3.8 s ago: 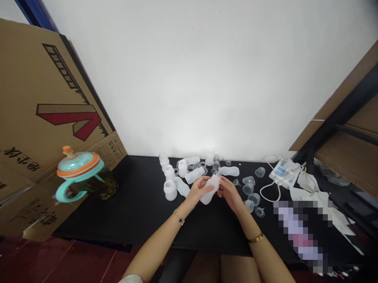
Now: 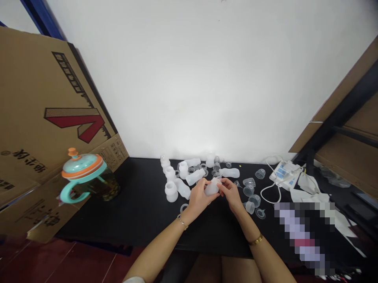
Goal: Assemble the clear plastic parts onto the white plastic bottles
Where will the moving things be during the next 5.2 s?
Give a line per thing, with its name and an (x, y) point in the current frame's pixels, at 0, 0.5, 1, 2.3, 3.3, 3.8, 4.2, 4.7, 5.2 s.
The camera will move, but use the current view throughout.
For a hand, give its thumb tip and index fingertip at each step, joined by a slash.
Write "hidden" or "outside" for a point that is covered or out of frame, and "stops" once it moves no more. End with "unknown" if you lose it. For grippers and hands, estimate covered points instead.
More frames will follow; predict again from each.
clear dome cap: (248, 191) (248, 191) (248, 191) (248, 191) hidden hidden (247, 182) (224, 182) (225, 182)
left hand: (219, 195)/(210, 186) (217, 194)/(209, 186) (217, 193)/(210, 185) (210, 181)/(210, 179) (216, 190)/(210, 179) stops
right hand: (217, 184)/(219, 183) (216, 184)/(218, 183) (216, 183)/(218, 183) (216, 184)/(213, 181) (237, 178)/(235, 173) (247, 187)/(251, 179) (243, 182)/(247, 177) (228, 176)/(225, 177) (228, 175)/(224, 179)

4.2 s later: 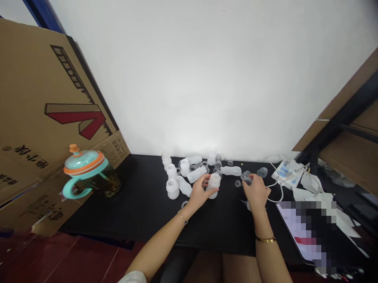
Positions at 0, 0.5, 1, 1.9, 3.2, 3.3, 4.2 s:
white plastic bottle: (214, 186) (214, 186) (213, 187) (211, 187) (215, 197) stops
clear dome cap: (249, 180) (226, 180) (227, 180) (227, 181) (229, 177) (227, 177) (224, 179)
left hand: (218, 188)/(212, 177) (219, 188)/(212, 177) (218, 186)/(212, 176) (213, 180)/(214, 178) (221, 191)/(222, 187) stops
right hand: (245, 180)/(249, 175) (230, 174)/(227, 175) (230, 173)/(225, 177) (231, 176)/(226, 172) (235, 173)/(232, 169) (233, 174)/(230, 169) (229, 176)/(225, 171)

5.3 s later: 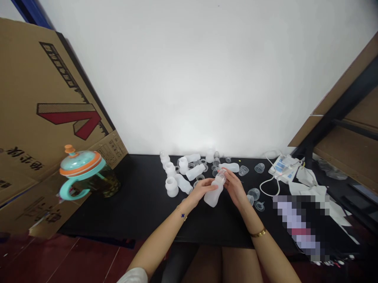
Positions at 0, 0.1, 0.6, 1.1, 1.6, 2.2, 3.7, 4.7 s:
left hand: (218, 186)/(220, 181) (218, 186)/(220, 181) (216, 182)/(218, 180) (215, 181)/(216, 177) (215, 181)/(217, 178) (215, 182)/(218, 179) (215, 183)/(214, 178) (218, 187)/(214, 175)
right hand: (226, 172)/(222, 168) (226, 173)/(223, 168) (222, 176)/(223, 167) (218, 179)/(222, 164) (219, 179)/(221, 164) (219, 181)/(221, 166) (220, 181)/(221, 167) (225, 177)/(225, 172)

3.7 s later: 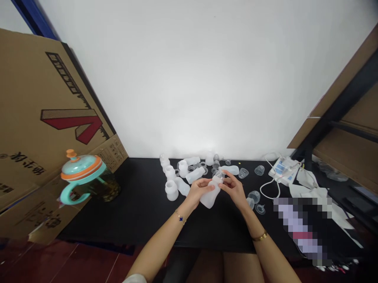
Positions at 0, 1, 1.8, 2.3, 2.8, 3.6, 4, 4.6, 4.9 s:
white plastic bottle: (210, 193) (212, 194) (211, 192) (163, 171) (153, 168) (155, 172) stops
clear dome cap: (219, 176) (221, 178) (219, 173) (143, 165) (150, 161) stops
left hand: (215, 186)/(214, 181) (218, 190)/(214, 178) (215, 186)/(212, 174) (164, 174)/(150, 165) (157, 166)/(149, 163) (151, 167)/(134, 163) (186, 177)/(179, 169) (203, 189)/(200, 180) (203, 190)/(199, 183)
right hand: (220, 184)/(221, 170) (225, 180)/(225, 174) (228, 178)/(225, 167) (228, 176)/(225, 168) (220, 178)/(218, 173) (218, 179)/(215, 176) (214, 183)/(213, 182) stops

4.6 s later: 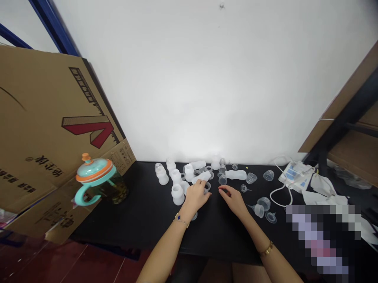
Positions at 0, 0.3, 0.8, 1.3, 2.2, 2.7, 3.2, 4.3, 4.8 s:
clear plastic collar ring: (206, 192) (206, 192) (208, 190) (214, 189) (220, 186) (219, 189) (219, 189) (218, 187) (215, 186)
small clear nipple: (244, 188) (244, 188) (244, 188) (244, 188) (244, 188) (244, 188) (244, 188) (237, 187) (227, 183)
left hand: (209, 194)/(206, 185) (210, 195)/(206, 187) (210, 196)/(210, 189) (215, 194)/(218, 190) (217, 193)/(224, 193) (220, 192)/(220, 183) (221, 192)/(221, 182) (219, 190)/(219, 181) (217, 190)/(217, 180)
right hand: (220, 190)/(218, 189) (221, 190)/(218, 190) (220, 191)/(217, 191) (219, 194)/(217, 193) (222, 186)/(219, 185) (222, 186)/(219, 183) (224, 184)/(219, 185) (239, 188)/(235, 183) (230, 181)/(226, 185)

